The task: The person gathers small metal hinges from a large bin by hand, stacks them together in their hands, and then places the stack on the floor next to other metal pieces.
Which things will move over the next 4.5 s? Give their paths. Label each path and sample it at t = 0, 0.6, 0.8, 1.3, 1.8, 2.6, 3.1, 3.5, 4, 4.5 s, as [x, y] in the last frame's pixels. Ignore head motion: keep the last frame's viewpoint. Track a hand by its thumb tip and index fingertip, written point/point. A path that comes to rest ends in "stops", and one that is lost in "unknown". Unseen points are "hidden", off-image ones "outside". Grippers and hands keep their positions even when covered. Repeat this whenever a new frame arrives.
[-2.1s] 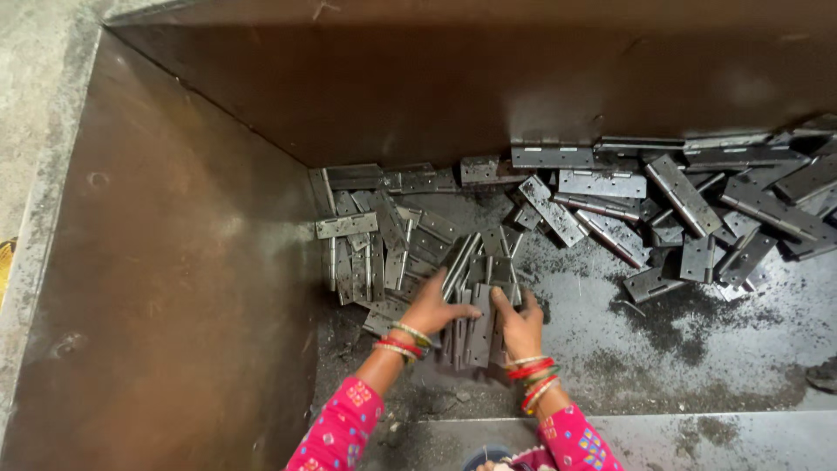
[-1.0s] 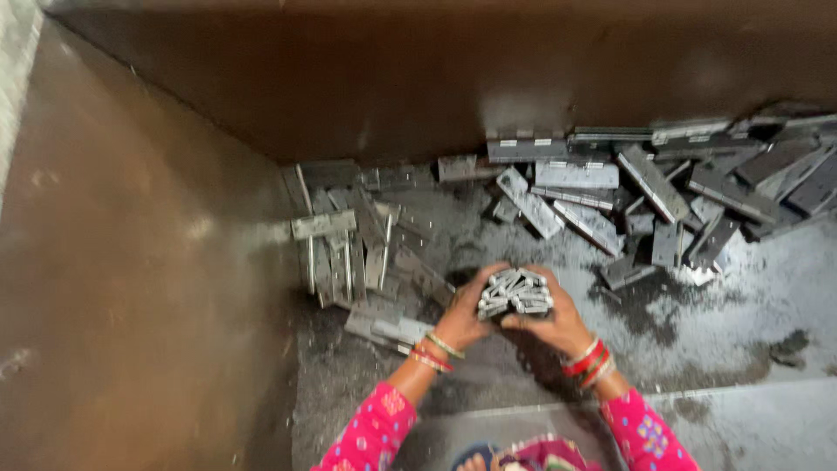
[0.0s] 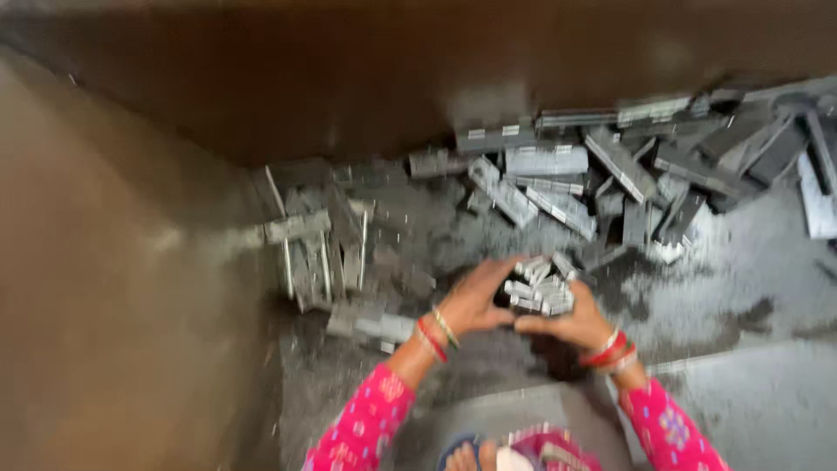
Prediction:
stack of metal hinges: [539, 288] [568, 275] [580, 308] [542, 269] [532, 281] [531, 280] [557, 276] [520, 279] [556, 284] [534, 280]
left hand: [521, 320]/[530, 253] [518, 304]/[528, 253] [527, 311]/[548, 265] [527, 277]/[535, 245] [523, 300]/[522, 244] [520, 298]/[521, 242] [519, 300]/[532, 254] [508, 293]/[504, 249] [527, 304]/[537, 253] [527, 290]/[529, 255]
right hand: [520, 324]/[521, 274] [538, 299]/[554, 264] [550, 336]/[591, 265] [524, 294]/[540, 249] [517, 317]/[540, 253] [519, 307]/[543, 252] [540, 313]/[558, 256] [514, 307]/[533, 254] [543, 319]/[560, 259] [527, 300]/[532, 262]

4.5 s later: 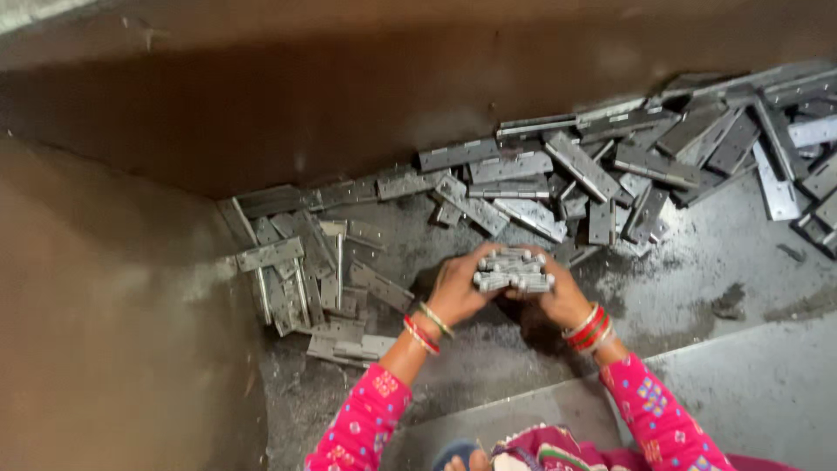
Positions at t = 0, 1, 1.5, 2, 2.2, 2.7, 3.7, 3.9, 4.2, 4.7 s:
stack of metal hinges: [513, 272] [535, 306] outside outside hidden hidden hidden hidden hidden hidden
left hand: [506, 282]/[505, 248] [535, 320]/[513, 286] [592, 371]/[597, 321] [562, 387]/[577, 346] [548, 391]/[552, 353] [350, 349]/[346, 340] [354, 366]/[347, 312] [355, 369]/[349, 317] [358, 340]/[358, 313] [304, 254]/[295, 257]
right hand: [509, 293]/[510, 254] [544, 317]/[520, 302] outside outside [793, 289]/outside [428, 327]/[431, 302] [422, 313]/[438, 297] [423, 315]/[440, 300] [426, 312]/[443, 298] [362, 230]/[375, 223]

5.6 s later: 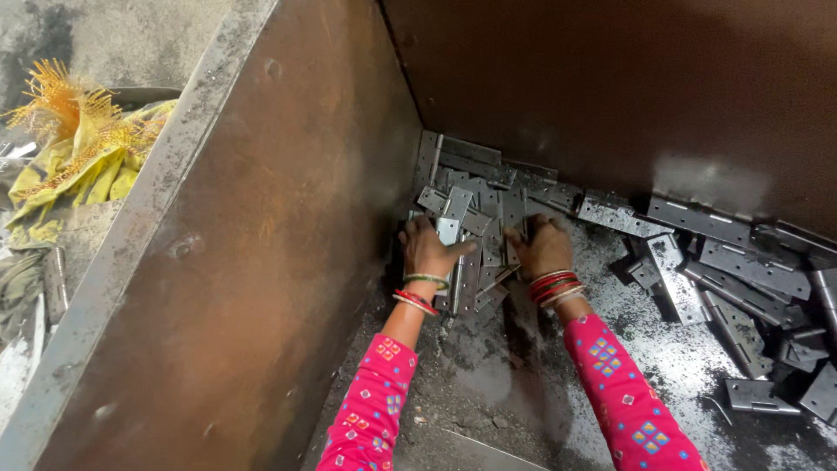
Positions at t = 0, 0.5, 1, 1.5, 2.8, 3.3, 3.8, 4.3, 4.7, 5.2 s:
stack of metal hinges: [479, 249] [475, 263] [467, 264] [476, 276] [511, 331] [505, 333] [517, 358] [554, 343] [546, 317] [528, 331]
left hand: [476, 248]/[426, 219] [470, 254]/[440, 237] [459, 266]/[431, 237] [438, 254]/[430, 245] [492, 303]/[462, 271] [496, 320]/[464, 288] [509, 356]/[498, 329] [531, 367]/[534, 295] [536, 331]/[540, 297] [519, 354]/[525, 305]
right hand: [503, 227]/[528, 225] [492, 243]/[525, 236] [479, 230]/[487, 201] [509, 247]/[529, 242] [535, 334]/[546, 333] [517, 337]/[528, 335] [520, 362]/[529, 346] [540, 362]/[554, 312] [537, 333]/[548, 303] [512, 354]/[530, 298]

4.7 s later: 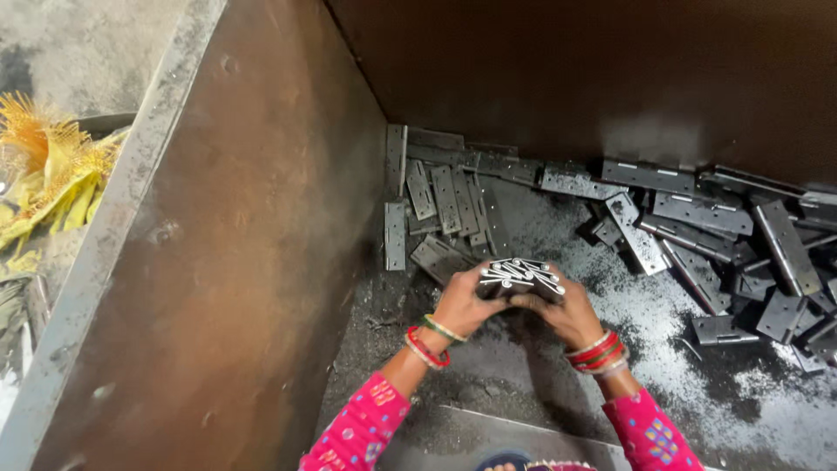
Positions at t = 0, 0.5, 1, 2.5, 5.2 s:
stack of metal hinges: [519, 279] [505, 295] [521, 277] [509, 287] hidden
left hand: [511, 292]/[510, 260] [498, 317]/[498, 270] [493, 307]/[477, 255] [483, 303]/[486, 257] [600, 403]/[612, 372]
right hand: [513, 296]/[520, 267] [494, 320]/[504, 266] [516, 297]/[511, 252] [509, 309]/[509, 264] outside

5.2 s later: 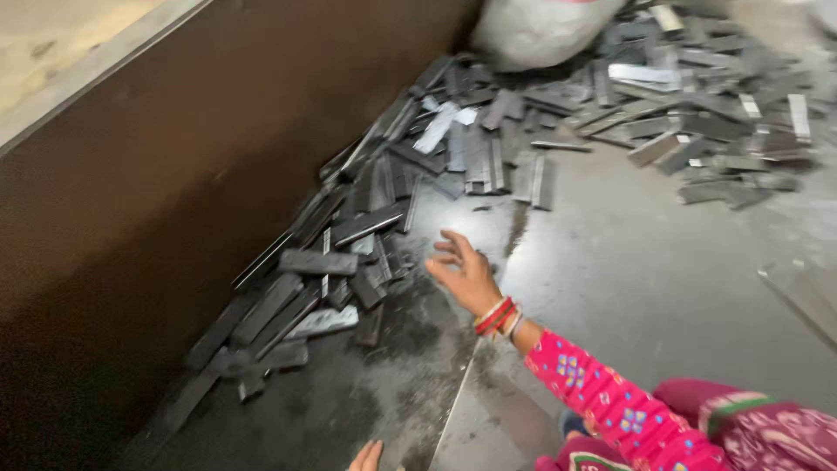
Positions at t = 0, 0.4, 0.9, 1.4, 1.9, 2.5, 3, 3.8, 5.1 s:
stack of metal hinges: hidden hidden hidden [331, 444] [360, 452] [352, 422] [343, 447] [368, 453] [379, 457]
left hand: [389, 446]/[367, 423] outside outside outside outside outside outside outside outside
right hand: [430, 264]/[442, 230] [358, 430]/[345, 397] outside/[346, 460] [318, 449]/[323, 445] [340, 461]/[350, 453] [331, 432]/[335, 425] [328, 438]/[325, 446] [354, 467]/[350, 453] outside/[363, 455]

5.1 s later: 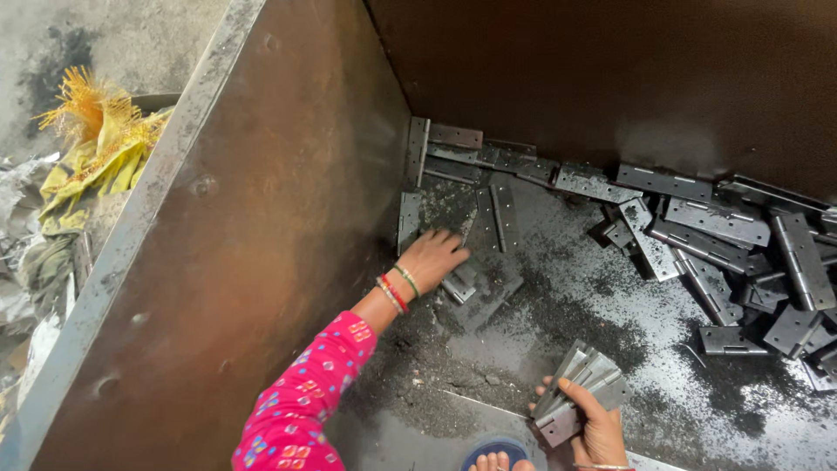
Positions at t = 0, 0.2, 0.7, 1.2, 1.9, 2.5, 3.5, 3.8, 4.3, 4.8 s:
stack of metal hinges: [579, 391] [578, 389] [581, 395] [719, 411] [610, 382] [577, 337] [586, 357] [619, 354] [593, 354] [610, 357]
left hand: [450, 263]/[462, 256] [433, 285]/[452, 265] [467, 269]/[469, 243] [644, 401]/[629, 371] [488, 321]/[470, 307] [560, 350]/[576, 279] [565, 361]/[585, 323] [571, 359]/[601, 316] [555, 341]/[595, 320] [578, 366]/[610, 308]
right hand: [565, 383]/[569, 370] [564, 380]/[565, 368] [568, 385]/[567, 375] [713, 399]/[710, 381] [599, 377]/[601, 368] [554, 365]/[585, 302] [579, 362]/[586, 324] [589, 371]/[618, 323] [569, 377]/[590, 327] [580, 388]/[612, 322]

